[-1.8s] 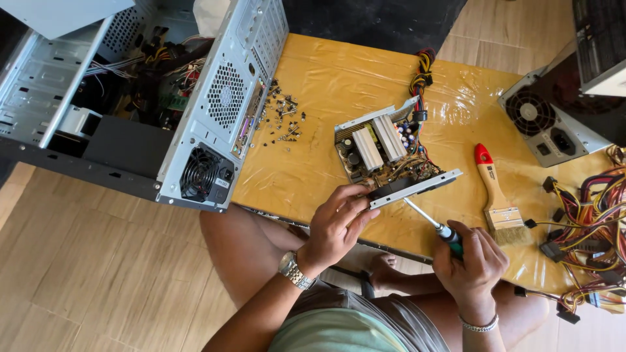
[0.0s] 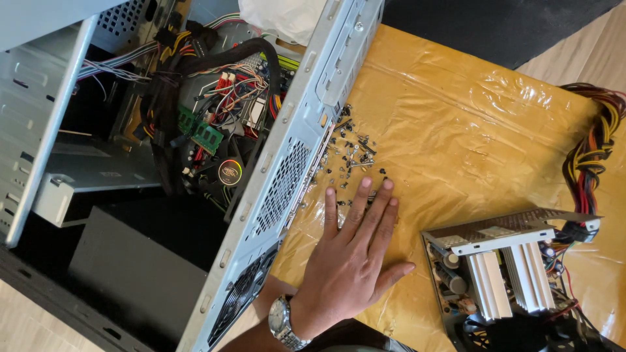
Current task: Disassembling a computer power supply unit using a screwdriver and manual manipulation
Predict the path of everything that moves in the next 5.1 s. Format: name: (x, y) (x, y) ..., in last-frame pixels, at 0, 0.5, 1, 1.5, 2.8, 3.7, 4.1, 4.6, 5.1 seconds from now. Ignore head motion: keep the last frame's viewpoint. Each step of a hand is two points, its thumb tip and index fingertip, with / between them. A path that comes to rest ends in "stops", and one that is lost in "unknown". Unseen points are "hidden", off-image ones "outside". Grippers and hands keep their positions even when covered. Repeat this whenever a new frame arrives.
open power supply unit with cable bundle: (509, 284) (509, 284) (497, 285) (488, 286) (458, 288) (468, 329) (479, 331) stops
left hand: (418, 266)/(396, 200) (416, 260)/(396, 197) (426, 267)/(406, 204) outside/(447, 291) outside/(463, 332) outside/(437, 350) outside outside outside

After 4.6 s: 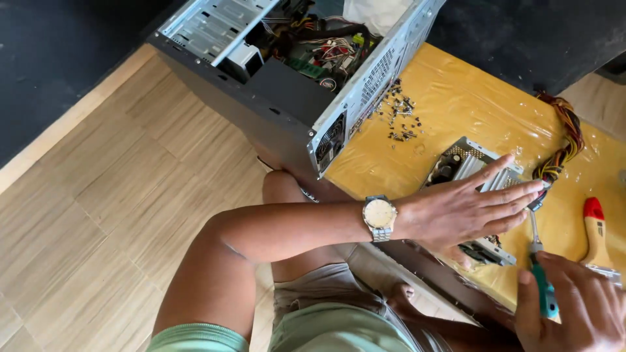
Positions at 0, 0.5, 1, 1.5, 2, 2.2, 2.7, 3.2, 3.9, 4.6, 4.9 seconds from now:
grey metal power supply cover: hidden hidden outside outside (516, 201) (551, 169) (463, 120) (395, 181) (515, 278) outside outside
left hand: (469, 268)/(533, 211) (466, 268)/(540, 213) outside outside (487, 155)/(511, 124) (513, 120)/(537, 109) (441, 111)/(473, 117) (360, 166)/(390, 159) (555, 243)/(543, 173) (515, 239)/(512, 226) (570, 167)/(534, 163)
right hand: (528, 265)/(540, 256) (507, 256)/(514, 255) (540, 298)/(543, 288) (552, 316)/(550, 307) outside outside (607, 186)/(583, 182) (560, 167)/(581, 158) outside outside (618, 325)/outside

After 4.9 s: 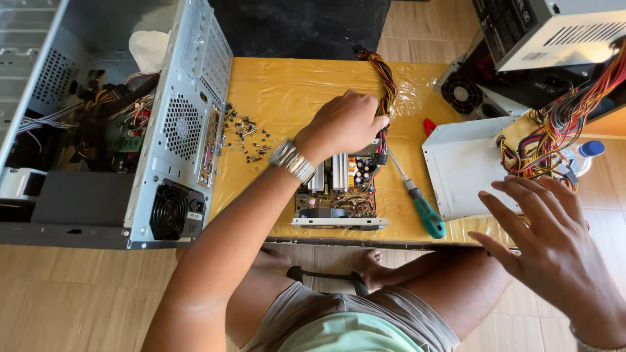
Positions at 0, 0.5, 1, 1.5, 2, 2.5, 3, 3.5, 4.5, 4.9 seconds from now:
open power supply unit with cable bundle: (338, 188) (339, 182) (339, 183) (338, 181) (334, 177) (323, 183) (333, 210) stops
grey metal power supply cover: (471, 168) (471, 168) (471, 168) (471, 168) (471, 168) (471, 168) (471, 168) (489, 169) (343, 158) (343, 162)
left hand: (386, 119)/(361, 128) (393, 126)/(383, 100) (396, 123)/(395, 86) (373, 124)/(371, 88) (368, 118)/(354, 77) (367, 50)/(359, 35) (384, 88)/(373, 85) (315, 156)/(317, 132) (303, 131)/(305, 105) (297, 133)/(300, 110)
right hand: (468, 234)/(479, 196) (373, 225)/(376, 201) (375, 218)/(377, 200) (379, 218)/(378, 199) (379, 221)/(380, 202) (380, 226)/(385, 203) (455, 230)/(476, 209) (539, 223)/(554, 213) (399, 133)/(395, 112) (393, 137)/(387, 122)

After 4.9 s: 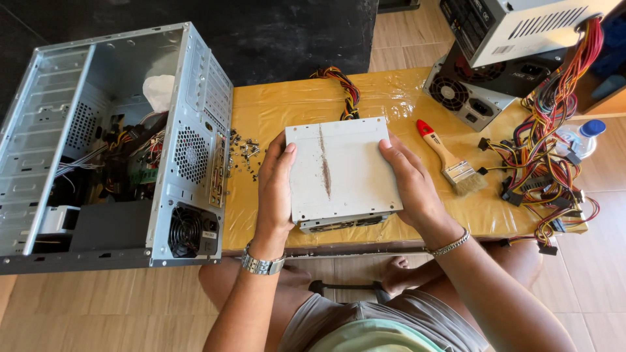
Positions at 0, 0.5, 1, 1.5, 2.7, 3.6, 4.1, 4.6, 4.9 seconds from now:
grey metal power supply cover: (343, 169) (343, 171) (386, 217) (345, 178) (333, 179) stops
left hand: (291, 146)/(294, 126) (288, 150)/(291, 129) (309, 141)/(325, 112) (278, 239)/(264, 181) (304, 142)/(302, 125) stops
right hand: (380, 139)/(376, 127) (379, 142)/(377, 125) (430, 217)/(473, 212) (337, 275)/(345, 267) (409, 202)/(409, 167) (401, 190)/(402, 157) (400, 189)/(405, 157) (408, 190)/(405, 160) (414, 191)/(409, 161)

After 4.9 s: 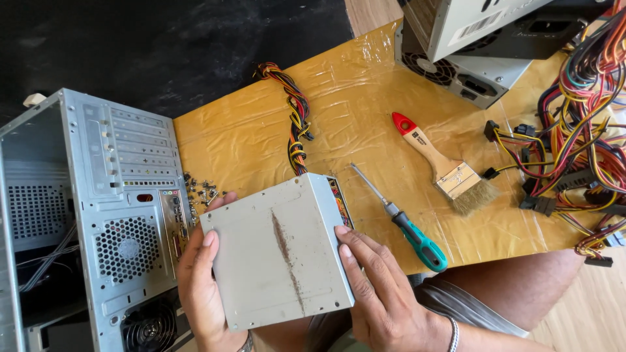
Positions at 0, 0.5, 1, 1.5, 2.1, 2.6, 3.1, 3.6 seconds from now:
open power supply unit with cable bundle: (337, 203) (337, 203) (295, 248) (298, 251) (305, 275) (315, 256) (317, 251) (315, 249)
grey metal power supply cover: (277, 252) (289, 245) (293, 247) (289, 257) (272, 313) (284, 281) (284, 268) (284, 265)
left hand: (214, 236)/(221, 205) (233, 229)/(236, 203) (243, 282)/(233, 214) (285, 319)/(210, 236) outside/(207, 252) (296, 344)/(233, 218) (286, 340)/(239, 205) (288, 333)/(233, 204)
right hand: (358, 291)/(344, 252) (352, 297)/(350, 242) (356, 298)/(350, 241) (349, 287)/(348, 242) outside/(283, 306) outside/(287, 278) outside/(285, 275) (309, 350)/(287, 274)

